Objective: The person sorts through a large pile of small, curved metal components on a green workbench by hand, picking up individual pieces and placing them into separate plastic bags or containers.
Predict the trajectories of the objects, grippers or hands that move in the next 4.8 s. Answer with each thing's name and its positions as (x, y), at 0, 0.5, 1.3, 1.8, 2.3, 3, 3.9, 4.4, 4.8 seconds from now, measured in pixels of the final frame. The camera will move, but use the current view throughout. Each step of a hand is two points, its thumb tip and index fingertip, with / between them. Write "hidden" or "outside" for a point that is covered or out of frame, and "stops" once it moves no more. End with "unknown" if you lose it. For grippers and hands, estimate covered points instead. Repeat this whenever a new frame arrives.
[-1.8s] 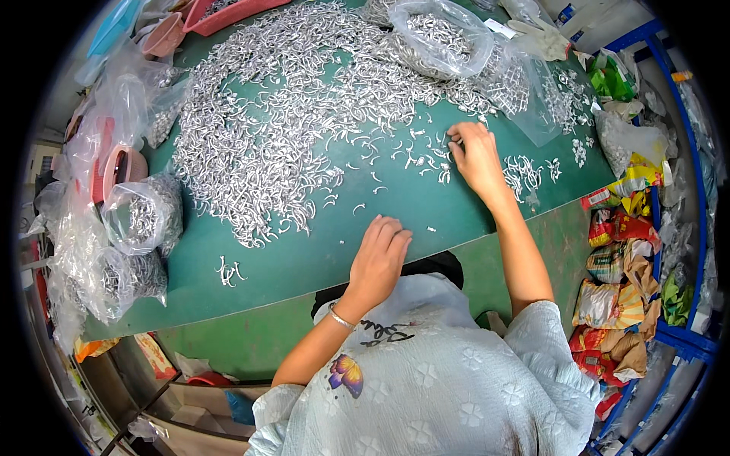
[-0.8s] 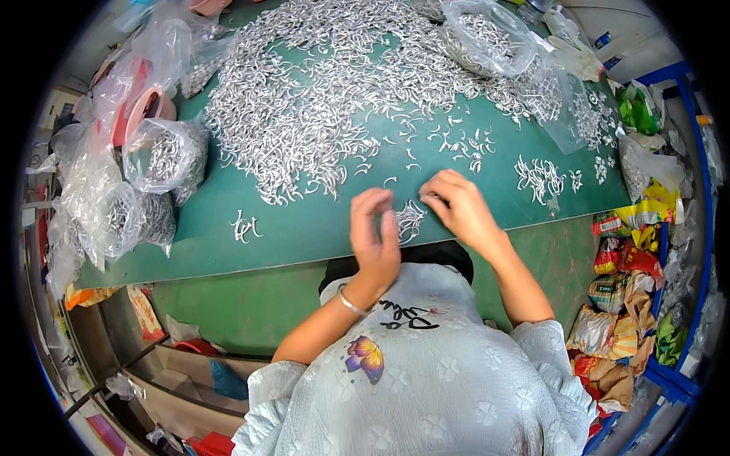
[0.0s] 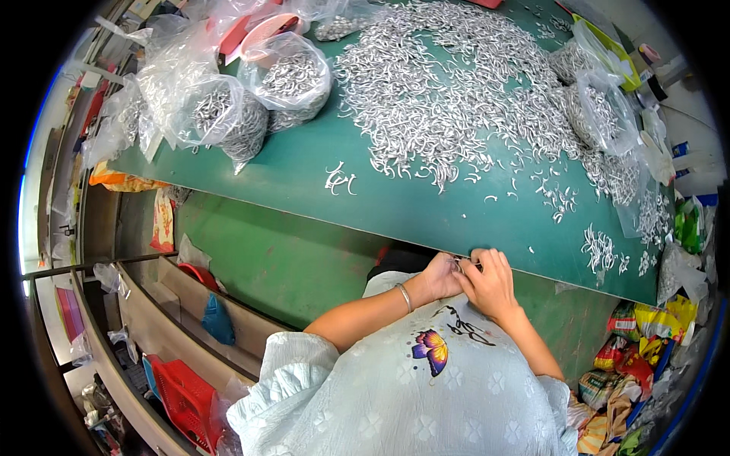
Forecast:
handful of curved metal pieces: (456, 264) (396, 264) (350, 245) (334, 254) hidden hidden hidden hidden hidden
left hand: (462, 244)/(479, 250) (402, 244)/(424, 244) (352, 227)/(373, 224) (342, 233)/(352, 238) (207, 80)/(212, 89) (434, 176)/(437, 133) (386, 144)/(387, 124) (420, 211)/(427, 192) (410, 204)/(416, 186)
right hand: (458, 275)/(463, 264) (352, 209)/(337, 174) (344, 241)/(330, 215) (381, 245)/(371, 238) (408, 233)/(402, 229) (447, 188)/(448, 154) (500, 180)/(502, 168) (471, 204)/(476, 191) (455, 205)/(458, 200)

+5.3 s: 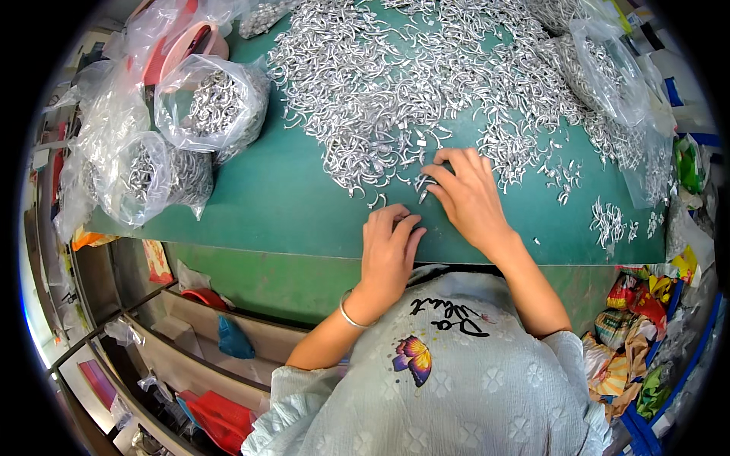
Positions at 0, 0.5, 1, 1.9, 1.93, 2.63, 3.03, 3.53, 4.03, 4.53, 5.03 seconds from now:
small curved metal piece: hidden (448, 177) (453, 189) (468, 193) (469, 192) hidden hidden hidden hidden hidden hidden
left hand: (420, 232)/(418, 216) (398, 231)/(396, 222) (391, 231)/(390, 221) (461, 204)/(461, 190) (464, 206)/(464, 187) (403, 230)/(403, 220) (409, 231)/(408, 216) (381, 238)/(376, 222) (373, 234)/(368, 223) (373, 233)/(365, 215) (325, 213)/(317, 200)
right hand: (434, 188)/(433, 175) (457, 183)/(457, 172) (457, 186)/(455, 177) (476, 195)/(475, 190) (475, 196)/(475, 191) (453, 202)/(453, 194) (439, 201)/(441, 189) (398, 231)/(394, 222) (407, 203)/(407, 189) (386, 211)/(384, 198) (368, 206)/(365, 189)

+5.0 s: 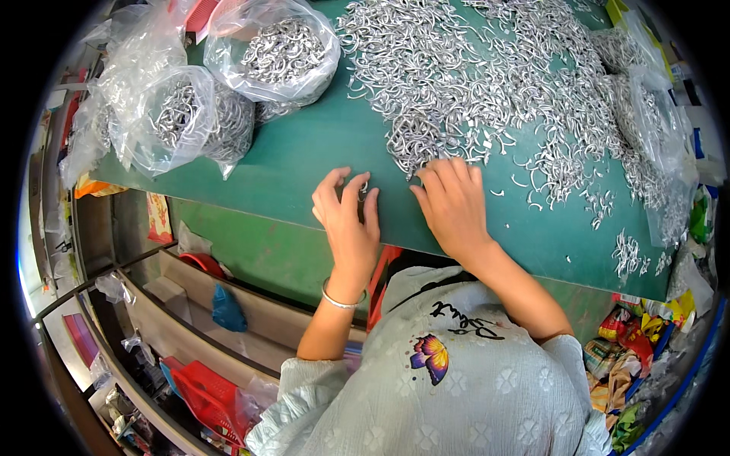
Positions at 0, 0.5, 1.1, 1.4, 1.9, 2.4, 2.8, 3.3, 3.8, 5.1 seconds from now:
left hand: (372, 195)/(368, 180) (396, 210)/(395, 197) (415, 179)/(423, 152) (432, 204)/(438, 181) (415, 199)/(419, 179) (438, 213)/(439, 197) (426, 199)/(433, 180) (435, 218)/(437, 193) (382, 198)/(380, 195) (428, 206)/(429, 193)
right hand: (418, 196)/(420, 178) (410, 187)/(402, 168) (470, 200)/(465, 186) (528, 194)/(524, 186) (479, 208)/(482, 192) (483, 199)/(483, 184) (474, 196)/(475, 187) (460, 198)/(460, 191) (470, 194)/(471, 180) (475, 214)/(480, 198)

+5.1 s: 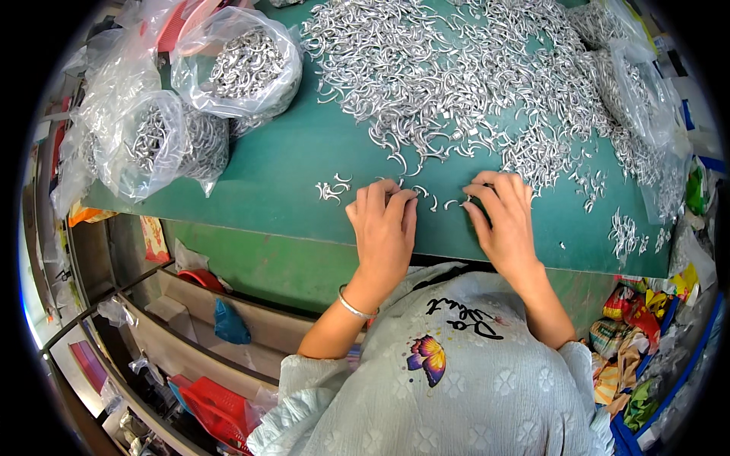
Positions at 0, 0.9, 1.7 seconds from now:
left hand: (413, 203)/(412, 190) (368, 207)/(361, 190) (407, 202)/(400, 189)
right hand: (462, 208)/(465, 191) (404, 200)/(390, 179) (433, 207)/(425, 192)

